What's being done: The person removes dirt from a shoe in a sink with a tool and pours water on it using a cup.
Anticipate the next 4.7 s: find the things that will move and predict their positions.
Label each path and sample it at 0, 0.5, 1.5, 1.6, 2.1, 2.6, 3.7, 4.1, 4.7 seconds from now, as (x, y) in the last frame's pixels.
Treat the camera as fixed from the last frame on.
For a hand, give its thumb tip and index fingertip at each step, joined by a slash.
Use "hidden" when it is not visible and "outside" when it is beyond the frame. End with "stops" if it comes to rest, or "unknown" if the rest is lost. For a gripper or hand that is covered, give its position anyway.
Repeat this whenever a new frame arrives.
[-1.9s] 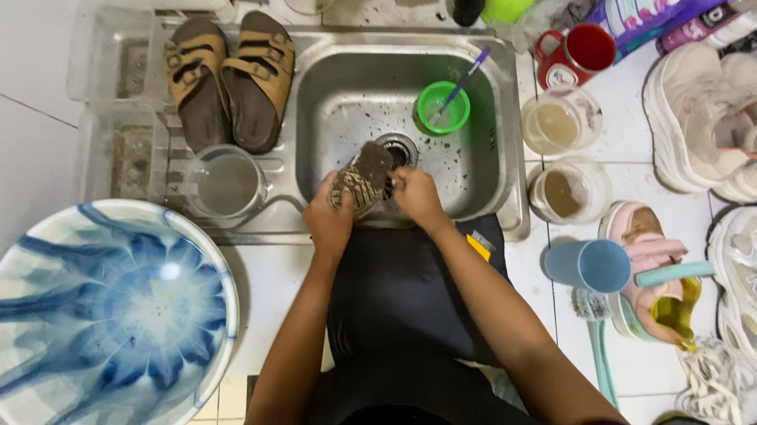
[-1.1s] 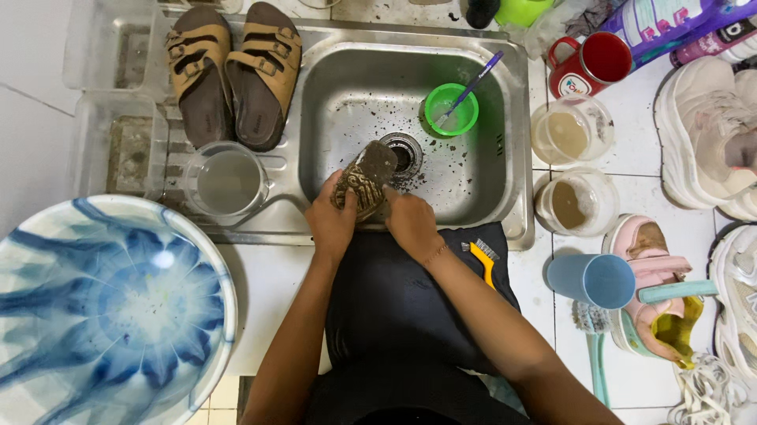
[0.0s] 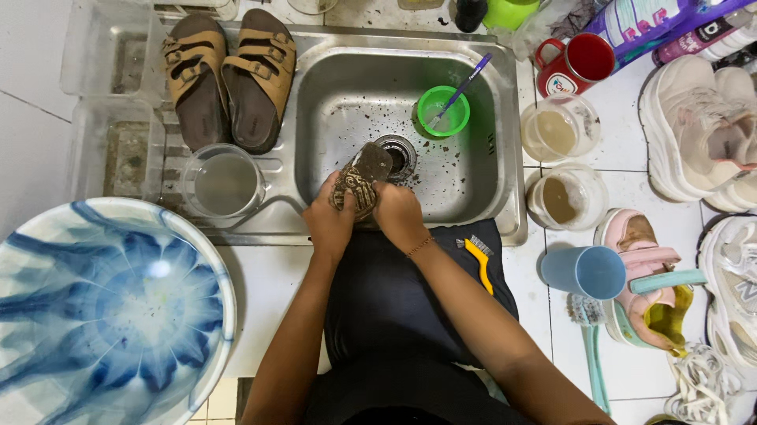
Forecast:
thin metal scraping tool: (392, 181) (392, 182) (389, 169) (378, 182) (380, 175) (382, 169) (387, 167) hidden hidden
right hand: (381, 204)/(377, 188) (397, 178)/(393, 176) (399, 171)/(397, 188) (379, 185)/(381, 194) (372, 174)/(389, 193) (384, 165)/(394, 188) (391, 156)/(399, 178) (374, 180)/(394, 202) (378, 171)/(394, 195)

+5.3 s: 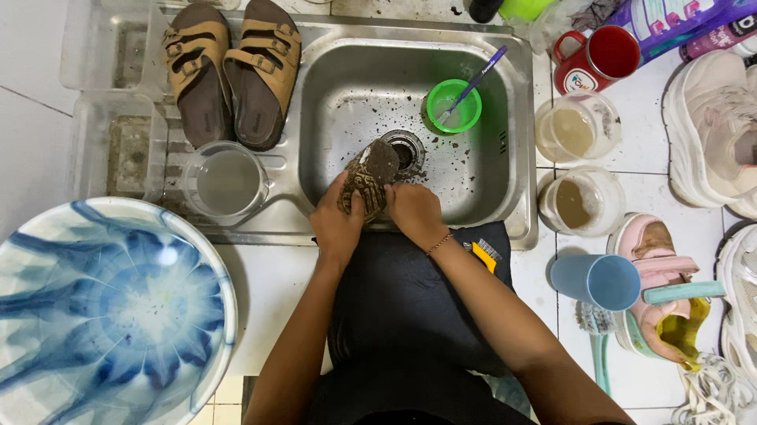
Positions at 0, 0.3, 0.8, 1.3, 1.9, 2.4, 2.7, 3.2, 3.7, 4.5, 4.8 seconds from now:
thin metal scraping tool: hidden hidden hidden hidden hidden hidden (389, 192) hidden hidden (408, 169) hidden
right hand: (387, 186)/(398, 208) (381, 176)/(395, 193) (389, 193)/(399, 213) (385, 182)/(395, 201) (389, 176)/(402, 196) (389, 171)/(401, 192) (393, 190)/(404, 214) (392, 176)/(402, 195) (387, 184)/(395, 204) (414, 161)/(416, 175) (382, 178)/(391, 191)

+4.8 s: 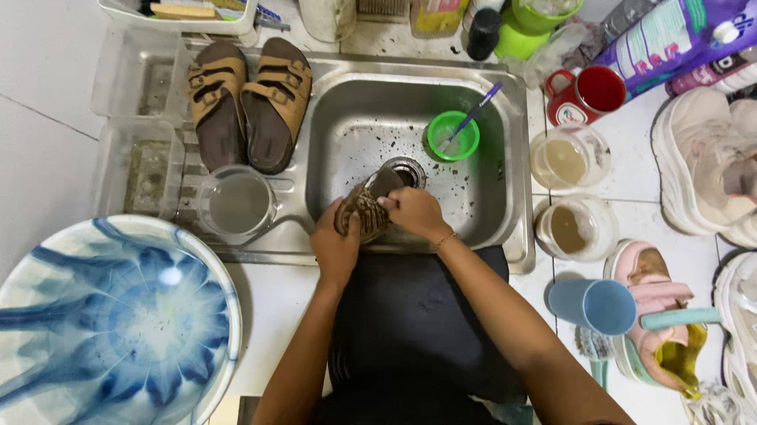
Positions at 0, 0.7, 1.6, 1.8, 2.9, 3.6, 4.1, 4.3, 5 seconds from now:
right hand: (384, 201)/(392, 214) (399, 191)/(403, 195) (400, 209)/(405, 213) (387, 217)/(392, 221) (394, 220)/(394, 222) (387, 202)/(386, 205) (389, 205)/(387, 214) (403, 185)/(400, 187) (388, 193)/(381, 192)

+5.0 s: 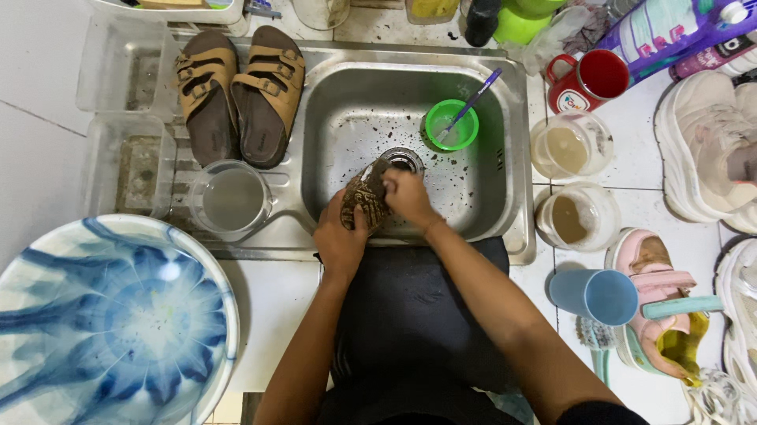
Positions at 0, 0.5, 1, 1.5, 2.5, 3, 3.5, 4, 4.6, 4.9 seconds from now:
right hand: (386, 186)/(379, 185) (383, 184)/(381, 188) (384, 196)/(381, 195) (396, 187)/(391, 184) (402, 195)/(400, 194) (393, 201)/(389, 203) (400, 203)/(397, 200) (400, 199)/(398, 201) (408, 186)/(404, 186) (399, 213)/(395, 208)

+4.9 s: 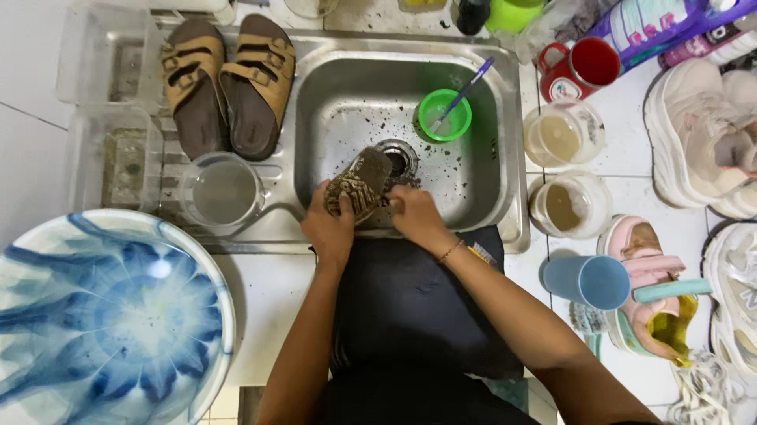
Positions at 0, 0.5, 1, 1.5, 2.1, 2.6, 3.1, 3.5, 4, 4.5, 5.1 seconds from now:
thin metal scraping tool: (386, 199) (384, 199) (391, 197) (398, 196) (388, 202) (391, 207) (397, 194) (393, 201) (396, 195) stops
left hand: (338, 193)/(325, 180) (341, 194)/(326, 181) (343, 195)/(328, 181) (345, 196)/(330, 179) (346, 196)/(332, 179) (347, 195)/(335, 179) (344, 197)/(332, 180) (347, 196)/(333, 179) (349, 196)/(336, 177) stops
right hand: (393, 206)/(388, 201) (388, 198)/(392, 198) (380, 200)/(383, 195) (408, 205)/(404, 199) (403, 225)/(397, 209) (397, 211)/(398, 220) (401, 195)/(404, 211) (407, 223)/(402, 208) (399, 208)/(402, 208) (409, 197)/(410, 198) (392, 208)/(399, 207)

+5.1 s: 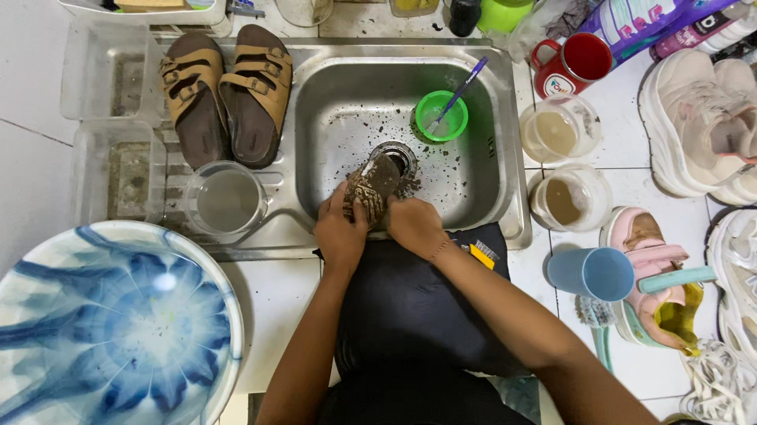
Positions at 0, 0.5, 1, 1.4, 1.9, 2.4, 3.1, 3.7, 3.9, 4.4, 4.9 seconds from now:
small shoe with muddy sole: (371, 190) (369, 190) (368, 190) (367, 192) (369, 192) (369, 193) (369, 193) (370, 192) (372, 194) (371, 193) (357, 94)
thin metal scraping tool: (397, 193) (395, 195) (386, 208) (397, 193) hidden hidden (396, 192) (398, 183) (389, 202) (392, 201) (456, 150)
left hand: (354, 201)/(342, 182) (350, 199)/(339, 181) (347, 199)/(334, 184) (345, 200)/(333, 185) (350, 201)/(337, 187) (349, 201)/(337, 185) (351, 201)/(339, 187) (351, 201)/(341, 186) (352, 201)/(340, 186) (350, 200)/(340, 185) (374, 130)/(379, 108)
right hand: (393, 211)/(401, 209) (400, 194)/(400, 198) (393, 211)/(391, 214) (401, 193)/(400, 200) (390, 216)/(393, 222) (390, 207)/(392, 206) (406, 199)/(402, 190) (404, 189)/(401, 184) (394, 209)/(390, 204) (399, 207)/(389, 200) (462, 159)/(450, 156)

